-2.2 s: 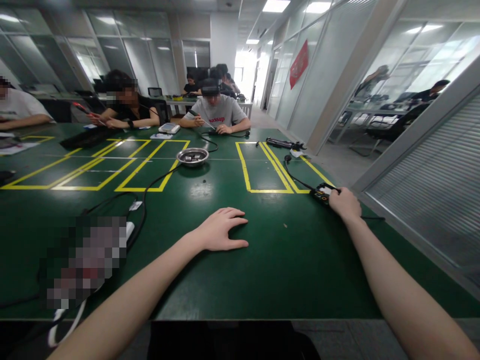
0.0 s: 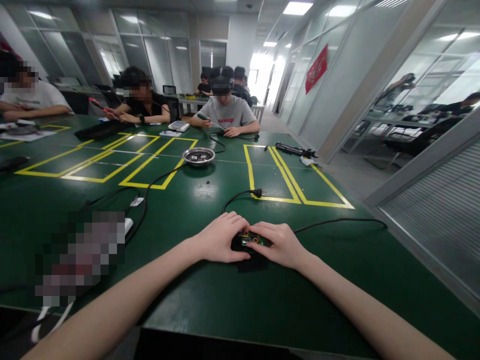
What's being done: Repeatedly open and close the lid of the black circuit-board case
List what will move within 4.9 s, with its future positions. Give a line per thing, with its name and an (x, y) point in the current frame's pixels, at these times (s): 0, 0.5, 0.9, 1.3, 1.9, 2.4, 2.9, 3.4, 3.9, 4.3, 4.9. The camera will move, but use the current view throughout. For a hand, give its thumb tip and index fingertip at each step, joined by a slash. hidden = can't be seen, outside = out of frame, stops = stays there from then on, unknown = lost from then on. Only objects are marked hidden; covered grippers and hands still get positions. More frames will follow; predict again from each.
black plastic case lid: (241, 238) (239, 220) (239, 217) (241, 218) (242, 223) (241, 221) (243, 219) (243, 218) (238, 217) stops
green circuit board with black power cord: (252, 240) (250, 230) (239, 236) (240, 235) (241, 236) (238, 233) (240, 233) (240, 233) (240, 232) (239, 232) (239, 248)
left hand: (250, 259)/(247, 236) (246, 250)/(242, 229) (240, 250)/(242, 228) (238, 250)/(248, 225) (235, 246)/(246, 234) (233, 242)/(246, 229) (237, 251)/(248, 223) (237, 249)/(247, 223) (235, 227)/(234, 218) (227, 218)/(215, 224) (229, 228)/(208, 238)
right hand: (247, 243)/(242, 233) (263, 231)/(258, 228) (252, 238)/(246, 234) (252, 240)/(250, 237) (252, 240)/(250, 238) (249, 237)/(250, 237) (250, 235)/(250, 235) (249, 233)/(246, 229) (248, 233)/(244, 229) (248, 232)/(244, 228) (251, 243)/(247, 246)

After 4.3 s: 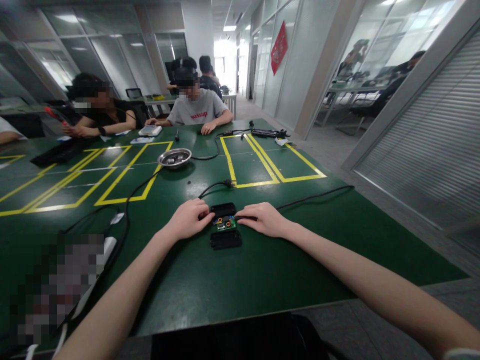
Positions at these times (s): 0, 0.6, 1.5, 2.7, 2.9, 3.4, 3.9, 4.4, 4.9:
black plastic case lid: (223, 210) (223, 210) (223, 210) (224, 210) (224, 210) (226, 217) (228, 227) (230, 232) (234, 231)
green circuit board with black power cord: (224, 224) (225, 238) (227, 233) (227, 234) (227, 234) (227, 234) (227, 234) hidden hidden
left hand: (213, 214)/(204, 222) (217, 223)/(199, 237) (215, 216)/(205, 231) (219, 210)/(212, 224) (212, 205)/(212, 209) (216, 220)/(220, 215) (218, 226)/(218, 225) (224, 229)/(220, 227) (228, 234)/(223, 230)
right hand: (236, 222)/(232, 219) (239, 232)/(237, 235) (239, 227)/(246, 233) (237, 216)/(234, 210) (238, 217)/(229, 201) (239, 216)/(232, 214) (237, 233)/(231, 226) (236, 243)/(226, 234) (235, 244)/(228, 232)

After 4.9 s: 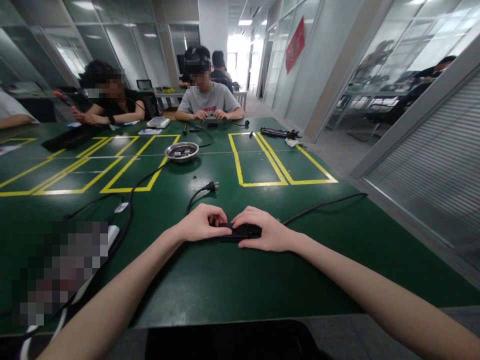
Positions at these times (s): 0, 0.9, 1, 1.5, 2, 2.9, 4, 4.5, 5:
black plastic case lid: (239, 230) (237, 219) (237, 218) (238, 217) (242, 217) (240, 218) (244, 220) (320, 162) (314, 174)
black plastic case base: (237, 238) (237, 226) (237, 225) (238, 224) (241, 223) (240, 226) (244, 227) (318, 166) (312, 178)
left hand: (232, 232)/(226, 228) (237, 232)/(229, 219) (236, 232)/(228, 218) (237, 230)/(230, 217) (234, 222)/(230, 218) (238, 229)/(238, 217) (237, 224)/(242, 211) (236, 228)/(241, 222) (236, 228)/(242, 222)
right hand: (238, 243)/(232, 230) (240, 231)/(236, 217) (241, 228)/(237, 216) (242, 224)/(239, 216) (239, 226)/(240, 217) (245, 214)/(242, 217) (244, 226)/(245, 217) (313, 167)/(320, 167) (306, 180)/(317, 171)

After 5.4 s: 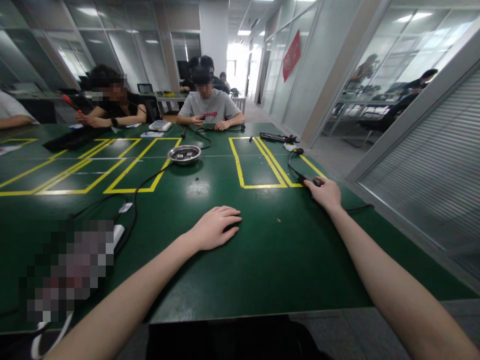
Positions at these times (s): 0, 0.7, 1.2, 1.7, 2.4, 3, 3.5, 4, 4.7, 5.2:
black plastic case lid: (311, 181) (309, 178) (313, 177) (313, 177) (316, 182) (273, 193) (235, 231) (236, 212) stops
black plastic case base: (309, 184) (308, 182) (306, 185) (306, 185) (306, 187) (264, 202) (242, 235) stops
green circuit board with black power cord: hidden hidden (306, 183) (306, 183) (317, 179) (273, 196) (244, 235) (245, 223) (235, 226) (237, 226)
right hand: (304, 181)/(311, 179) (307, 179)/(310, 179) (305, 180)/(313, 175) (318, 177)/(315, 178) (306, 180)/(318, 172) (269, 202)/(267, 193) (242, 245)/(236, 232) (255, 223)/(249, 221) (244, 235)/(234, 225) (249, 235)/(231, 222)

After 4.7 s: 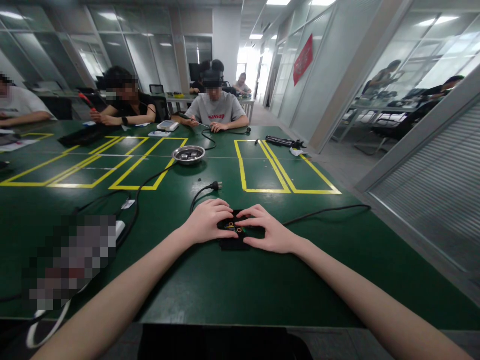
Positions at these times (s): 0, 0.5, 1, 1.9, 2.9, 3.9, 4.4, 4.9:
left hand: (238, 236)/(233, 222) (223, 229)/(221, 230) (223, 224)/(219, 227) (230, 216)/(215, 232) (228, 215)/(217, 232) (224, 214)/(217, 226) (222, 210)/(216, 222) (225, 215)/(224, 213)
right hand: (243, 239)/(234, 228) (249, 239)/(231, 226) (244, 233)/(237, 219) (257, 227)/(257, 234) (254, 228)/(256, 236) (248, 226)/(250, 234) (246, 225)/(248, 232) (246, 222)/(249, 215)

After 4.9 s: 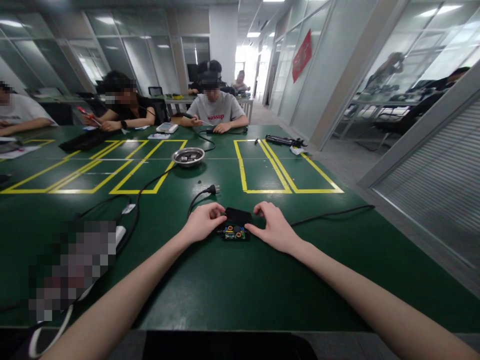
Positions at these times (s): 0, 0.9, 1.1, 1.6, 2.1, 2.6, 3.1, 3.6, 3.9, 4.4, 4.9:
black plastic case lid: (238, 217) (237, 222) (237, 222) (236, 227) (237, 231) (241, 229) (241, 231) (242, 229) (257, 207) (330, 176) (325, 187)
black plastic case base: (236, 237) (236, 237) (236, 237) (236, 237) (236, 237) (239, 236) (241, 236) (242, 234) (256, 212) (329, 180) (319, 198)
left hand: (226, 217)/(225, 215) (227, 229)/(222, 221) (226, 230)/(223, 220) (222, 229)/(225, 221) (231, 230)/(228, 227) (238, 236)/(230, 230) (241, 241)/(229, 234) (239, 235)/(233, 232) (234, 222)/(238, 201) (231, 222)/(240, 210) (232, 224)/(240, 216)
right hand: (247, 224)/(250, 216) (247, 225)/(238, 219) (246, 225)/(236, 220) (244, 234)/(236, 224) (245, 241)/(235, 228) (241, 239)/(238, 230) (242, 239)/(247, 232) (242, 241)/(234, 225) (256, 215)/(250, 199) (319, 181)/(326, 179) (330, 185)/(328, 191)

